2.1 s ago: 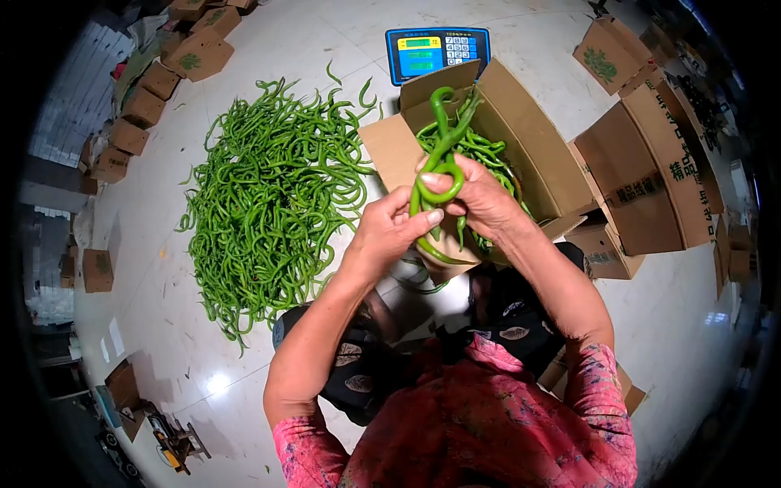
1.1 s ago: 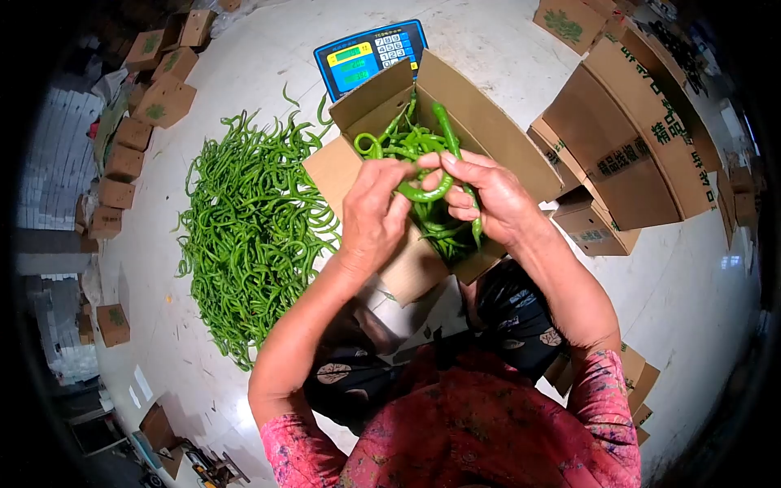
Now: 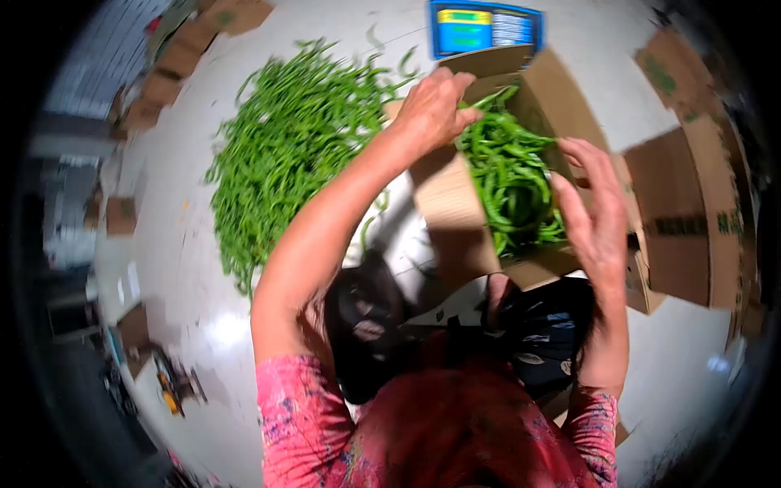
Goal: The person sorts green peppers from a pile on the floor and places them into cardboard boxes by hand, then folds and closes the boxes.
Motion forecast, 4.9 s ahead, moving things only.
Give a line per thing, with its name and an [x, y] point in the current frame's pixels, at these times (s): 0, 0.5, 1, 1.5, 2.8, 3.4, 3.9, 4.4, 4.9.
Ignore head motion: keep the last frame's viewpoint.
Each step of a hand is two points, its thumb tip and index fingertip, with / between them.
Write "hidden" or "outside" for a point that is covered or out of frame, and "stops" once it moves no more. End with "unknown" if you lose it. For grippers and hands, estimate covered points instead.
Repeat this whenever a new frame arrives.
few loose green peppers: hidden [338, 310] [340, 305] [347, 304] [323, 263] [307, 234] hidden hidden hidden
handful of long green peppers: hidden hidden hidden hidden hidden hidden [273, 188] [277, 188] [246, 196]
left hand: [476, 114]/[469, 79] [309, 304]/[310, 304] [330, 309]/[325, 312] [347, 312]/[344, 305] [325, 275]/[322, 269] [308, 247]/[306, 241] [278, 199]/[261, 179] [276, 201]/[268, 187] [238, 207]/[236, 200]
right hand: [565, 177]/[567, 145] [432, 259]/[430, 237] [408, 243]/[413, 231] [400, 248]/[404, 235] [394, 253]/[397, 237] [392, 257]/[394, 241] [392, 254]/[389, 237] [392, 255]/[389, 237] [399, 264]/[392, 246]

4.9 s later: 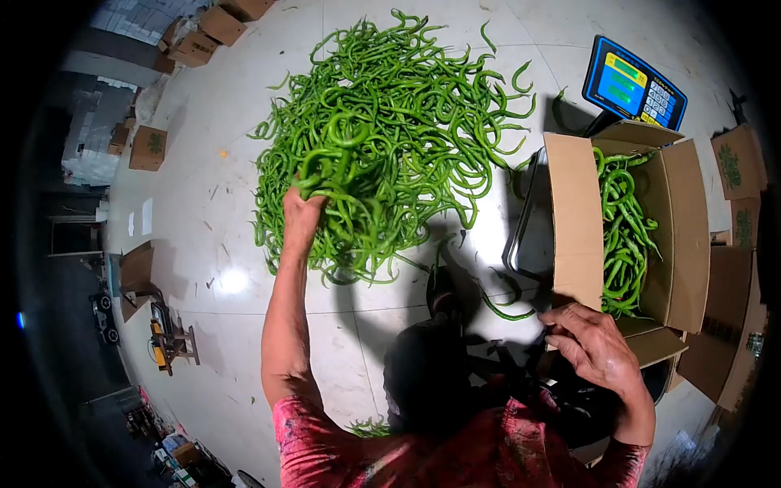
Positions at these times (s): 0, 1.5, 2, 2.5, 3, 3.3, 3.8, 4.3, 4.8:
handful of long green peppers: [336, 181] [636, 326] [633, 306] [615, 295] [618, 286] [620, 288] [579, 208] [597, 245] [587, 250]
left hand: [321, 192]/[319, 182] [637, 341]/[633, 311] [634, 328]/[634, 265] [621, 327]/[629, 273] [607, 317]/[627, 270] [624, 304]/[634, 261] [590, 192]/[578, 168] [611, 243]/[605, 201] [603, 253]/[597, 204]
right hand: [556, 343]/[550, 319] [694, 324]/[680, 276] [684, 295]/[680, 292] [643, 306]/[643, 285] [657, 294]/[656, 279] [656, 292]/[654, 278] [697, 271]/[694, 260] [662, 302]/[673, 281] [617, 315]/[613, 310]

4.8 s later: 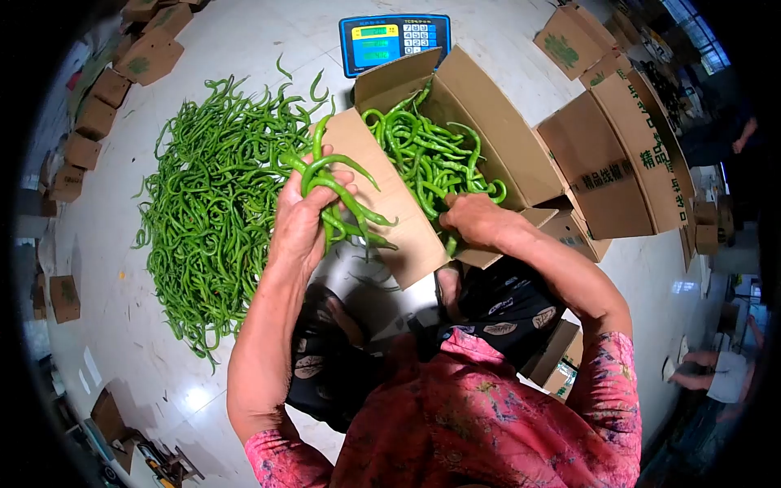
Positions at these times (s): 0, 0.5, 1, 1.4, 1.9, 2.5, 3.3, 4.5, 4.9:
handful of long green peppers: [332, 189] [346, 186] [397, 192] [424, 198] [399, 187] [459, 142] [427, 155] hidden hidden
left hand: [338, 182]/[329, 152] [347, 189]/[356, 159] [407, 206]/[410, 167] [420, 201]/[419, 176] [383, 171]/[386, 154] [424, 117]/[422, 111] [415, 137]/[419, 135] [382, 167]/[369, 154] [350, 167]/[352, 173]
right hand: [452, 226]/[448, 223] [448, 155]/[455, 135] [410, 213]/[384, 181] [423, 187]/[408, 185] [510, 140]/[498, 142] [516, 142]/[498, 143] [452, 265]/[452, 253] [447, 284]/[440, 264] [446, 280]/[432, 266]

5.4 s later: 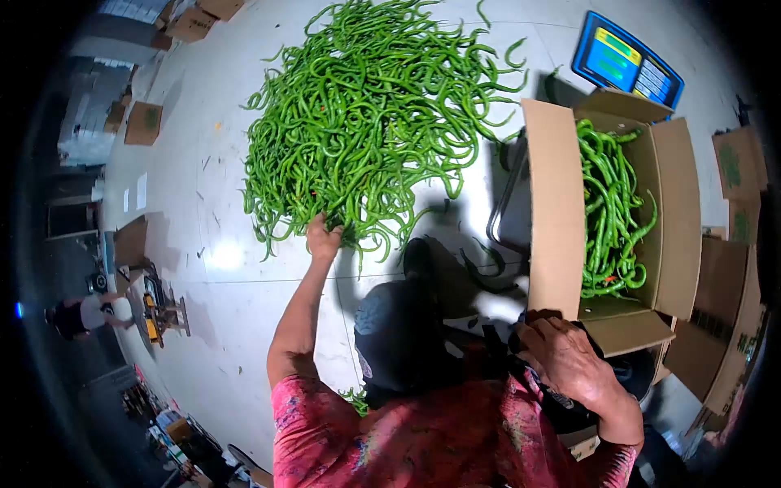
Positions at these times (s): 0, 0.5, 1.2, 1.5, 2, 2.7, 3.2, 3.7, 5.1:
bunch of long green peppers: hidden hidden [325, 134] [332, 132] [328, 134] [306, 158] [585, 249] [646, 264] [638, 242]
left hand: [339, 229]/[325, 216] [343, 171]/[307, 149] [342, 135]/[314, 135] [345, 135]/[314, 139] [341, 149]/[320, 133] [266, 171]/[311, 131] [596, 235]/[603, 189] [646, 234]/[637, 189] [652, 241]/[652, 204]
right hand: [529, 356]/[526, 328] [497, 338]/[496, 308] [487, 327]/[483, 299] [487, 323]/[484, 291] [492, 326]/[491, 299] [522, 341]/[515, 313] [561, 362]/[557, 282] [654, 322]/[636, 290] [632, 276]/[634, 246]

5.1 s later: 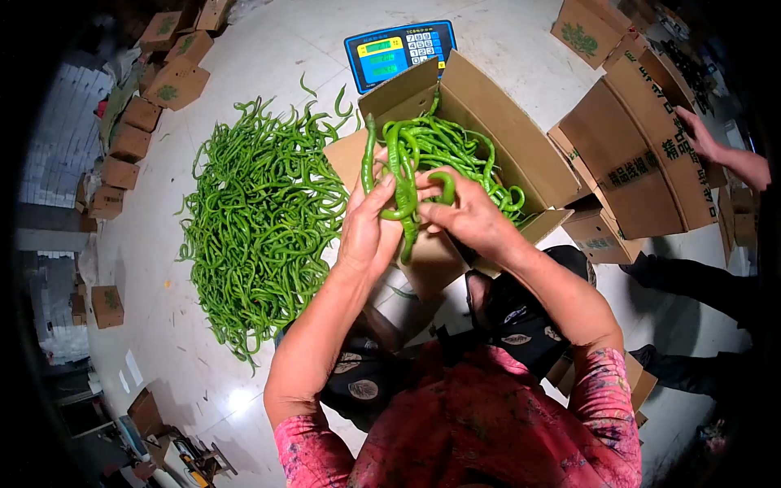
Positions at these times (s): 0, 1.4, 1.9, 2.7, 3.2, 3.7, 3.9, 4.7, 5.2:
bunch of long green peppers: [400, 183] [381, 168] [468, 188] [405, 141] [439, 147] [470, 146] [481, 141] hidden hidden
left hand: [392, 176]/[397, 149] [380, 177]/[380, 157] [456, 191]/[463, 150] [389, 125]/[401, 110] [444, 172]/[436, 163] [460, 152]/[451, 152] [467, 153]/[464, 144] [459, 231]/[462, 228] [260, 263]/[259, 255]
right hand: [421, 206]/[418, 186] [502, 142]/[498, 128] [481, 194]/[466, 176] [493, 165]/[488, 166] [508, 177]/[511, 161] [517, 174]/[521, 160] [532, 160]/[535, 149] [502, 212]/[501, 205] [465, 228]/[459, 205]

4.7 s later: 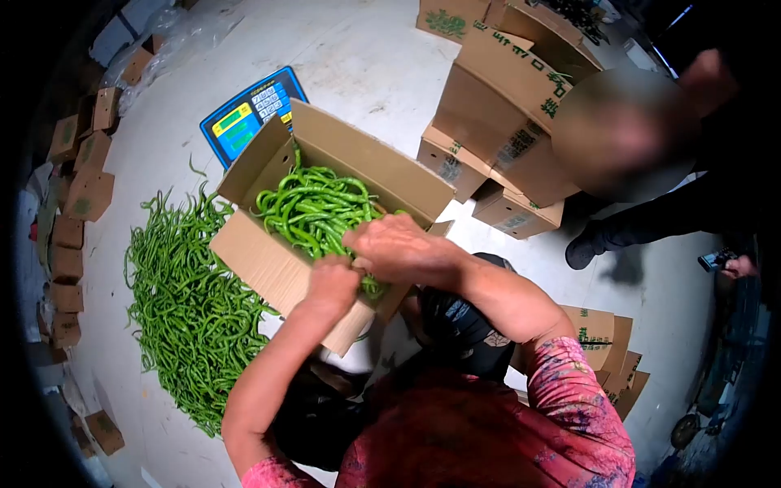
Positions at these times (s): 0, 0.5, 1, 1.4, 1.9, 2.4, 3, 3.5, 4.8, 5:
left hand: [350, 279]/[354, 274] [202, 361]/[200, 354] [223, 349]/[223, 339] [363, 381]/[371, 351] [374, 369]/[385, 346] [380, 380]/[390, 359] stops
right hand: [368, 258]/[367, 249] [339, 286]/[326, 266] [322, 300]/[323, 283] [341, 287]/[341, 273] [356, 293]/[354, 282] [359, 304]/[358, 294] [357, 313]/[351, 303] [363, 324]/[343, 303] [361, 322]/[353, 308] [358, 322]/[353, 310]

